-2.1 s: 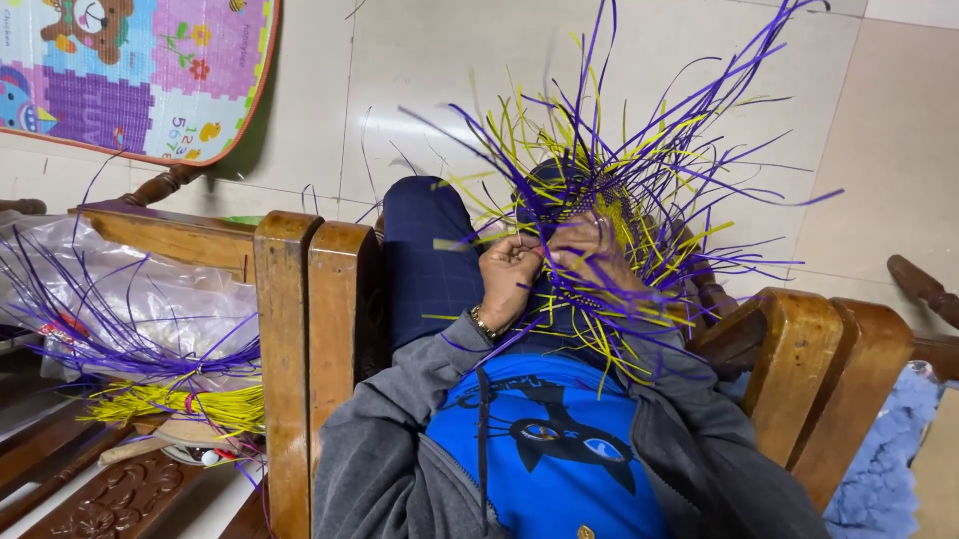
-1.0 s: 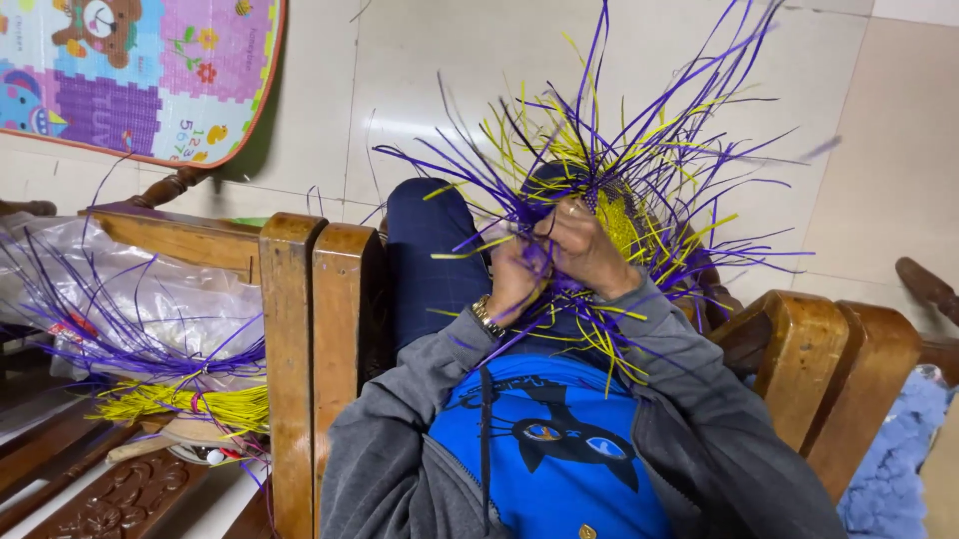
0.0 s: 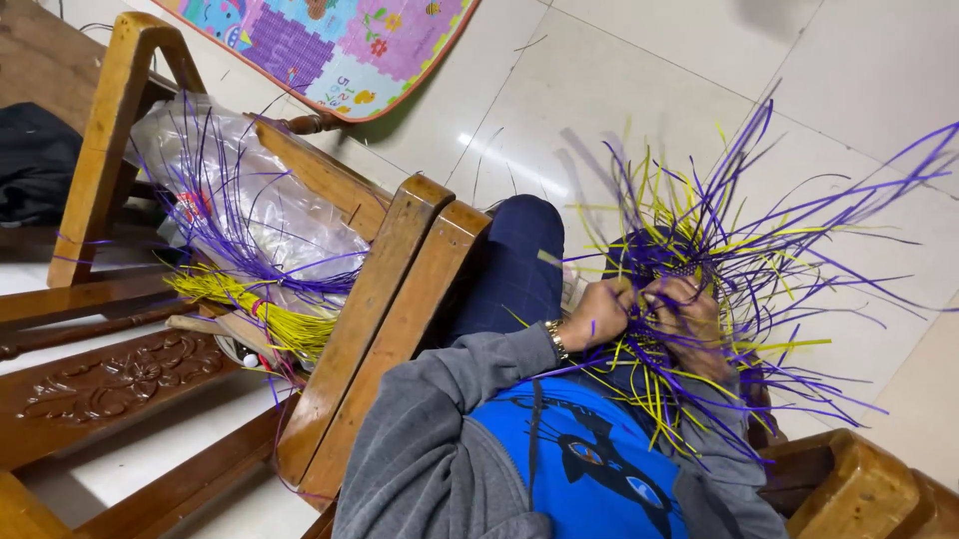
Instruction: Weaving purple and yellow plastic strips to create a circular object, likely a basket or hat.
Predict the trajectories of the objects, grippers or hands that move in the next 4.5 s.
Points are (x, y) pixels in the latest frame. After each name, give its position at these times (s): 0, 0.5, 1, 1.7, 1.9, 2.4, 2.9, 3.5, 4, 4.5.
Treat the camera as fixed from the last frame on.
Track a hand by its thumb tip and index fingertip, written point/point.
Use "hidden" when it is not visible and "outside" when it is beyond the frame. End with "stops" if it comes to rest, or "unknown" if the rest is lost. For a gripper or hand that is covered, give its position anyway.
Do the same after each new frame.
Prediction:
purple and yellow woven basket: (682, 296) (689, 301) (689, 297) (701, 296) stops
right hand: (646, 292)/(644, 292) (627, 287)/(627, 282) (643, 284)/(640, 281) (646, 285)/(641, 279) (639, 286)/(636, 283) (642, 283)/(641, 279) (653, 288)/(650, 286) (644, 290)/(637, 289) (646, 277)/(646, 277) (645, 277)/(647, 277)

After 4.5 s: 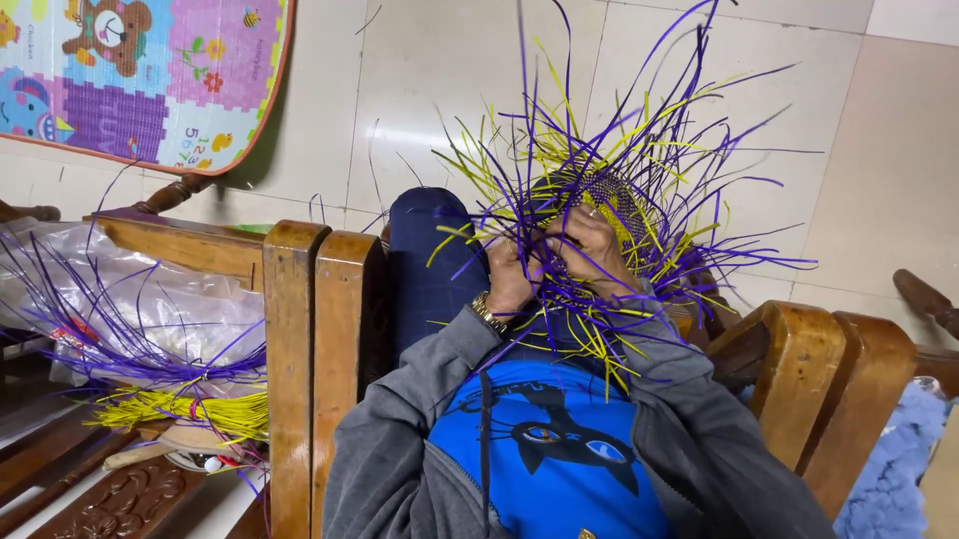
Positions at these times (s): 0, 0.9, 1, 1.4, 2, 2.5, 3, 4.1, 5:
left hand: (542, 243)/(543, 253) (547, 240)/(542, 252) (543, 243)/(538, 255) (550, 231)/(544, 245) (558, 221)/(550, 237) (560, 221)/(550, 204) (558, 218)/(551, 209) (563, 217)/(553, 219) (535, 252)/(543, 249)
right hand: (545, 237)/(546, 236) (552, 230)/(549, 233) (539, 234)/(530, 240) (540, 231)/(542, 236) (566, 315)/(554, 331) (559, 227)/(570, 200) (560, 237)/(567, 218) (510, 324)/(498, 311) (542, 250)/(547, 249)

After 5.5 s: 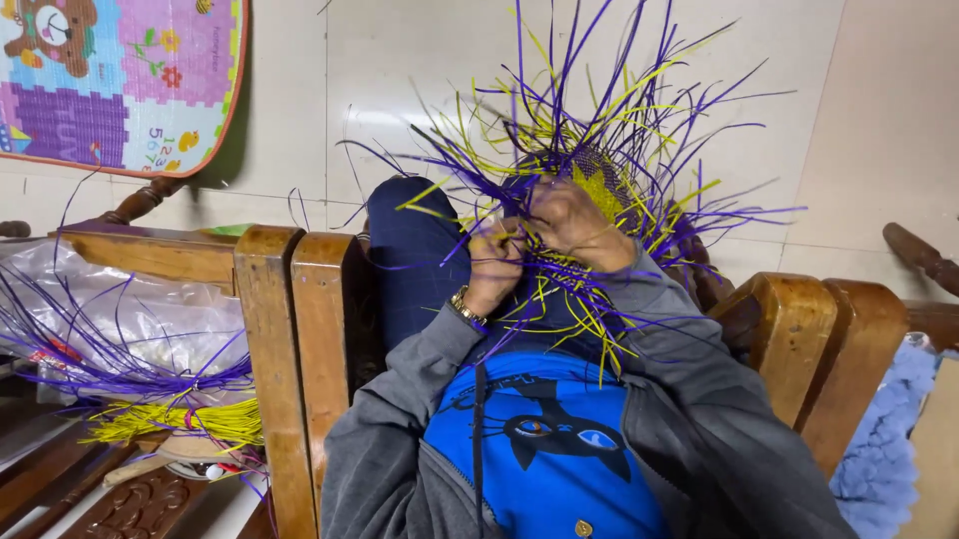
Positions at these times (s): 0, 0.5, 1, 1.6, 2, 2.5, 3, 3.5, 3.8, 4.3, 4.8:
right hand: (519, 218)/(530, 224) (535, 247)/(539, 243) (524, 222)/(521, 217) (537, 220)/(526, 225) (538, 237)/(542, 243) (525, 222)/(527, 220) (539, 242)/(522, 235) (524, 220)/(532, 218) (526, 215)/(526, 214) stops

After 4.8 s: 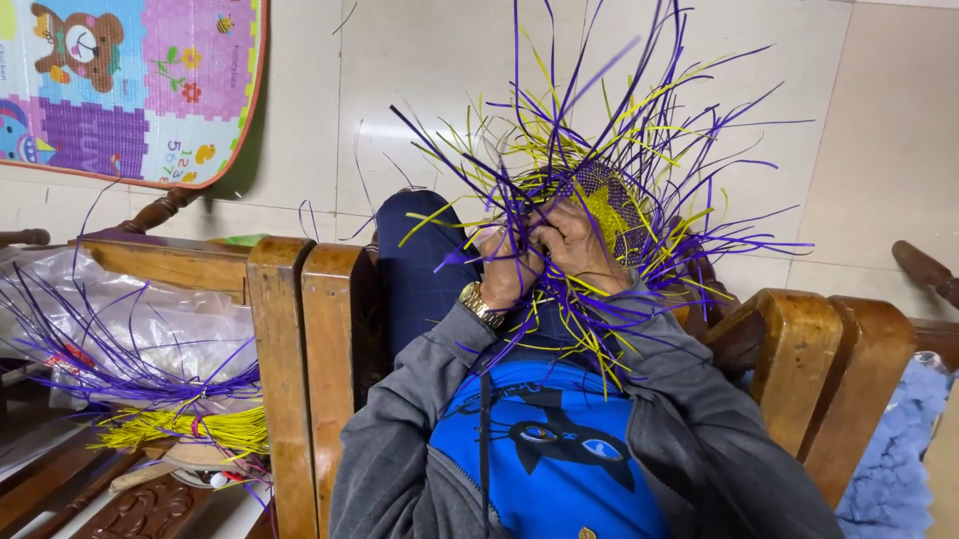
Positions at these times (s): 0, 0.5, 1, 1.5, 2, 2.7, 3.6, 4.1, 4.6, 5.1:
purple and yellow woven basket: (596, 225) (594, 229) (592, 227) (596, 225) (596, 228) (592, 226) (593, 224) (599, 245) (590, 250) (586, 252)
left hand: (534, 229)/(536, 226) (526, 224)/(531, 224) (533, 222)/(536, 223) (548, 242)/(553, 238) (535, 235)/(535, 244) (545, 219)/(544, 224) (524, 223)/(530, 240) (536, 268)/(543, 263) (512, 231)/(514, 237) (529, 235)/(527, 250)
right hand: (535, 225)/(528, 224) (555, 244)/(538, 251) (542, 253)/(534, 248) (520, 253)/(510, 251) (536, 228)/(538, 226) (557, 252)/(553, 262) (575, 315)/(578, 331) (518, 300)/(534, 273) (523, 325)/(523, 317) (526, 324)/(527, 328)

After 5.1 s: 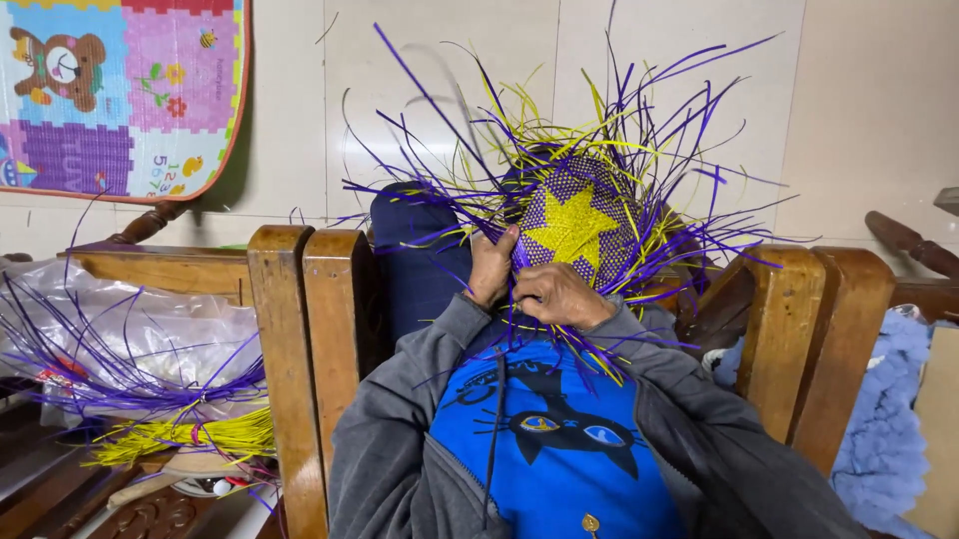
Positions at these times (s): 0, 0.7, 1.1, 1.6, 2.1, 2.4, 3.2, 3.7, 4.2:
left hand: (518, 215)/(517, 230) (516, 222)/(515, 228) (523, 220)/(524, 233) (484, 220)/(484, 229) (527, 223)/(522, 222) (526, 223)/(514, 231) (535, 220)/(536, 217) (534, 229)/(524, 245) (519, 242)/(516, 242)
right hand: (521, 300)/(522, 304) (549, 260)/(522, 237) (525, 294)/(507, 292) (512, 294)/(503, 286) (526, 257)/(516, 248) (525, 222)/(515, 212) (478, 293)/(475, 295) (528, 254)/(532, 225) (543, 229)/(544, 213)

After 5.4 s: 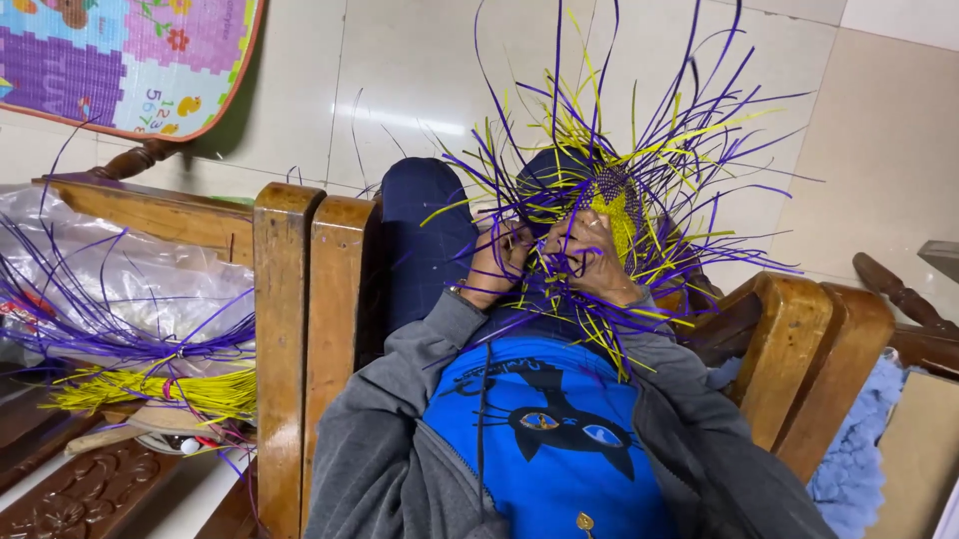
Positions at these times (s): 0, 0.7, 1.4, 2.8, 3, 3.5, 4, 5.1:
left hand: (527, 240)/(534, 234) (547, 241)/(537, 224) (546, 242)/(541, 235) (538, 236)/(533, 243) (525, 234)/(527, 236) (539, 228)/(538, 229) (542, 234)/(541, 242) (544, 238)/(538, 245)
right hand: (541, 257)/(544, 252) (544, 256)/(542, 253) (544, 252)/(544, 251) (537, 227)/(533, 229) (529, 233)/(528, 225) (542, 242)/(541, 241) (547, 245)/(537, 229) (546, 231)/(546, 228)

